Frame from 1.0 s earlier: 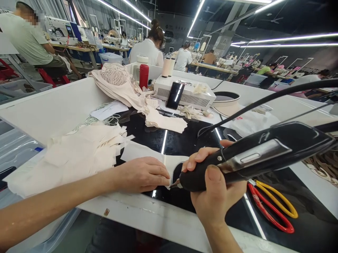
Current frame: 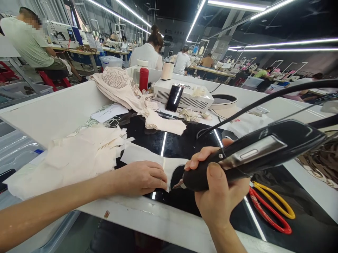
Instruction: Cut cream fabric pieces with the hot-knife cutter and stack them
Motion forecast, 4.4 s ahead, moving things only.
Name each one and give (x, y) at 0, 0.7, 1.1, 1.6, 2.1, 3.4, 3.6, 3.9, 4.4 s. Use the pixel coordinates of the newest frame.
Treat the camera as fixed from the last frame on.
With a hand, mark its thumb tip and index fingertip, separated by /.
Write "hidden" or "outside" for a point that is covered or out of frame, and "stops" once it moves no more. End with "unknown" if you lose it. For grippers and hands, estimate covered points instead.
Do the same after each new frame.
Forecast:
black hot-knife cutter: (251, 155) (262, 149) (262, 146) (258, 147) (260, 145) (264, 148) (262, 148) (270, 151) (267, 154)
cream fabric piece: (155, 159) (146, 170) (145, 168) stops
left hand: (159, 185)/(169, 193) (180, 183)/(186, 185) (177, 186)/(187, 181) (176, 182)/(185, 177) (176, 182)/(186, 178) (175, 182)/(185, 178) (176, 181)/(186, 178) (175, 181)/(185, 178) (175, 178)/(181, 178)
right hand: (207, 159)/(224, 141) (226, 147)/(241, 138) (225, 148)/(239, 140) (222, 147)/(234, 143) (224, 146)/(234, 145) (225, 148)/(236, 145) (223, 148)/(233, 146) (226, 151)/(239, 146) (224, 154)/(238, 147)

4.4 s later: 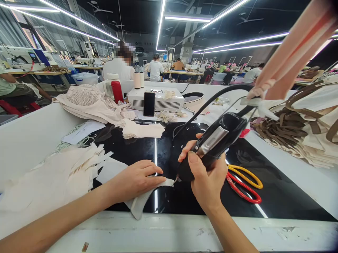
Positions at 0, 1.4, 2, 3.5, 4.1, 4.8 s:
black hot-knife cutter: (215, 142) (212, 136) (203, 137) (214, 145) (215, 149) (218, 154)
left hand: (158, 184)/(165, 182) (154, 183)/(160, 187) (155, 184)/(160, 187) (155, 184)/(160, 187) (142, 186)/(158, 179) (141, 189)/(154, 188)
right hand: (186, 150)/(196, 141) (185, 145)/(197, 134) (180, 144)/(190, 134) (186, 152)/(196, 140) (183, 155)/(196, 143) (184, 160)/(199, 148)

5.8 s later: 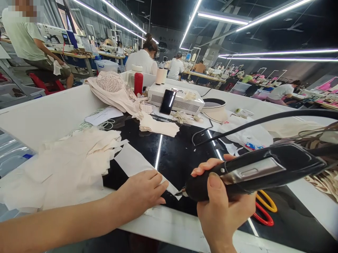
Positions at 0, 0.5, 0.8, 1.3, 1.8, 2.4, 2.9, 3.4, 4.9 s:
black hot-knife cutter: (256, 171) (256, 174) (252, 158) (232, 150) (223, 146) (229, 158) (219, 147) (216, 143) (260, 163)
cream fabric piece: (142, 168) (141, 169) (141, 169) (142, 169) (143, 169) (145, 170) (144, 170) (144, 170) (153, 181)
left hand: (164, 201)/(164, 187) (164, 215)/(170, 187) (163, 216)/(171, 187) (163, 218)/(170, 188) (163, 219)/(170, 189) (161, 217)/(165, 190) (160, 221)/(165, 191) (160, 220)/(165, 191) (151, 183)/(150, 191)
right hand: (206, 168)/(226, 158) (206, 172)/(226, 161) (210, 157)/(224, 148) (197, 152)/(210, 143) (192, 148)/(204, 139) (193, 158)/(208, 148) (187, 149)/(201, 139) (186, 146)/(198, 136) (218, 162)/(230, 151)

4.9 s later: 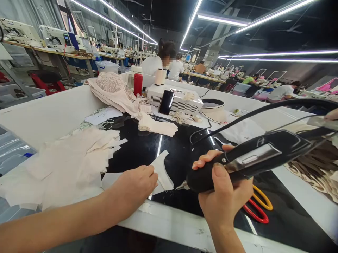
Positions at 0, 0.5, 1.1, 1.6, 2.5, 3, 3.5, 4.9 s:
black hot-knife cutter: (251, 160) (244, 159) (243, 162) (240, 160) (229, 147) (229, 150) (228, 149) hidden
cream fabric piece: (151, 180) (143, 174) (148, 174) (148, 174) (149, 173) (148, 174) (149, 175) hidden
left hand: (149, 181)/(148, 189) (169, 190)/(168, 193) (162, 185)/(168, 187) (161, 187)/(168, 188) (161, 188)/(170, 187) (161, 196)/(168, 187) (158, 192)/(166, 185) unknown
right hand: (211, 159)/(224, 149) (206, 159)/(218, 149) (207, 160)/(220, 151) (205, 160)/(218, 150) (199, 148)/(211, 140) (195, 151)/(208, 143) (195, 149)/(208, 141) unknown

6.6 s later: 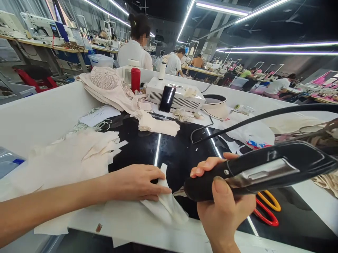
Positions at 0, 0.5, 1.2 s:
black hot-knife cutter: (259, 171) (255, 165) (237, 154)
right hand: (212, 171)/(225, 158) (213, 164)/(226, 151) (200, 155)/(213, 144)

